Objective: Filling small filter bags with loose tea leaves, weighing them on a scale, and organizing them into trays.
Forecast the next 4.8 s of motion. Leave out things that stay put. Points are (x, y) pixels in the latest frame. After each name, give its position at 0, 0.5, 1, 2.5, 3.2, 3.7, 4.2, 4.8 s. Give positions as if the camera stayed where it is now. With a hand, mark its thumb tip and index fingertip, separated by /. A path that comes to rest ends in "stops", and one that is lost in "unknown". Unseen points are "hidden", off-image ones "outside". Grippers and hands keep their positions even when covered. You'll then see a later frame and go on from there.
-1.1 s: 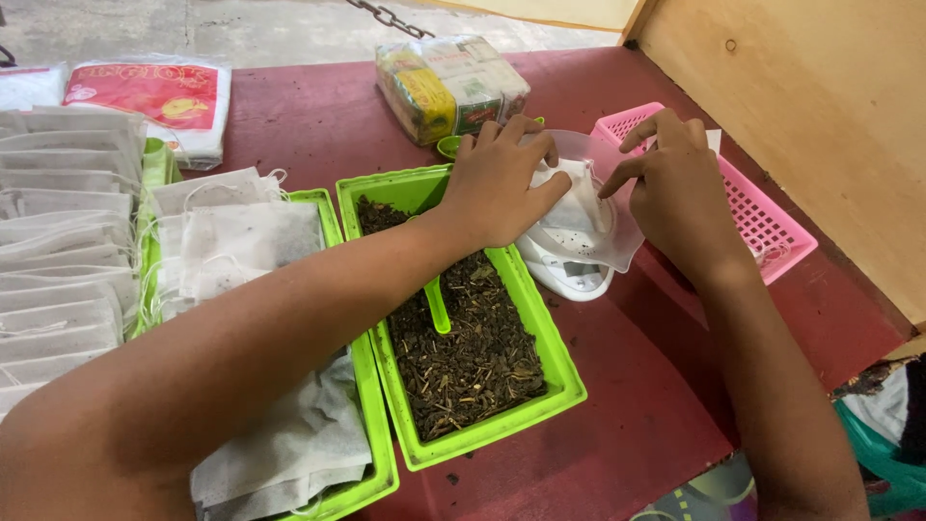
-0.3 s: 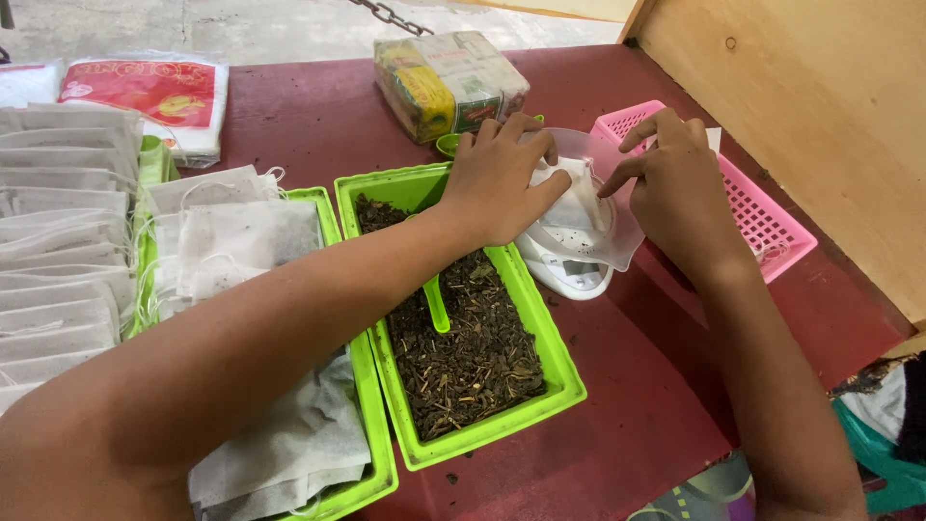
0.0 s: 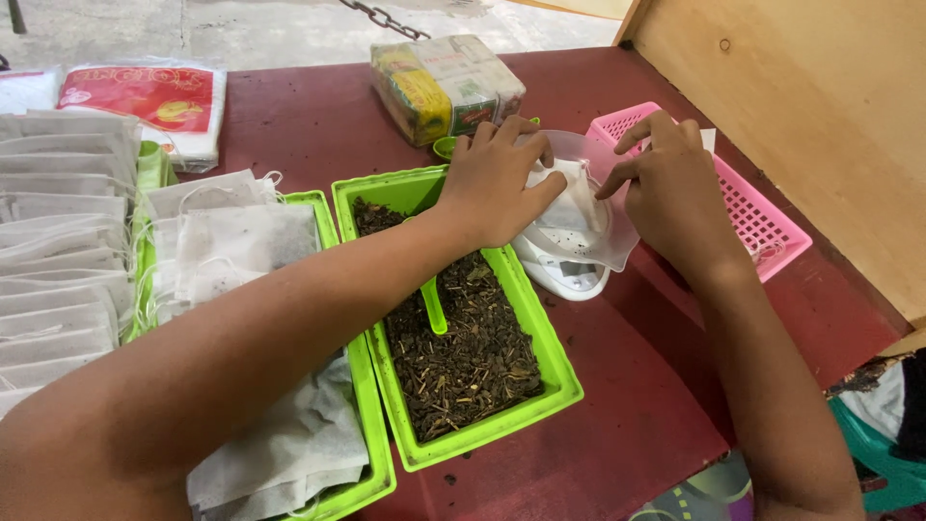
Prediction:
white tea-filled filter bag: (570, 200) (569, 197) (569, 197) (569, 201) (581, 175) (657, 112) (521, 211) (235, 274)
left hand: (560, 175)/(541, 170) (560, 173)/(551, 129) (561, 174)/(549, 141) (561, 177)/(542, 188) (591, 167)/(574, 131) (646, 102)/(618, 103) (500, 248)/(465, 247) (218, 295)/(217, 278)
right hand: (637, 177)/(606, 203) (629, 171)/(611, 184) (621, 177)/(612, 197) (589, 178)/(591, 173) (627, 139)/(625, 135) (618, 140)/(632, 97) (525, 236)/(516, 192) (278, 275)/(278, 259)

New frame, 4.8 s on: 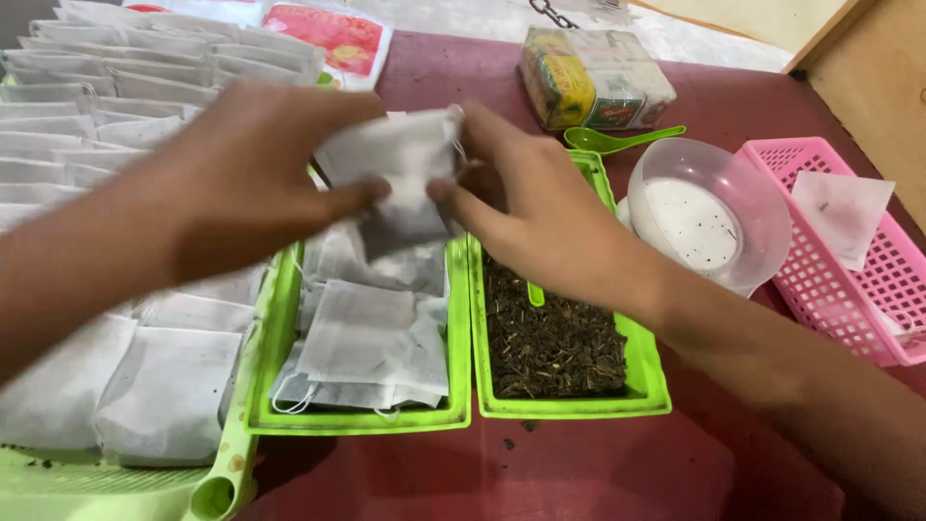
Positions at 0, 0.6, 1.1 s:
white tea-filled filter bag: (398, 177) (357, 158) (372, 156)
left hand: (376, 193)/(376, 181) (343, 177)/(354, 87) (366, 199)/(366, 163)
right hand: (434, 186)/(435, 173) (423, 143)/(405, 61) (459, 213)/(367, 190)

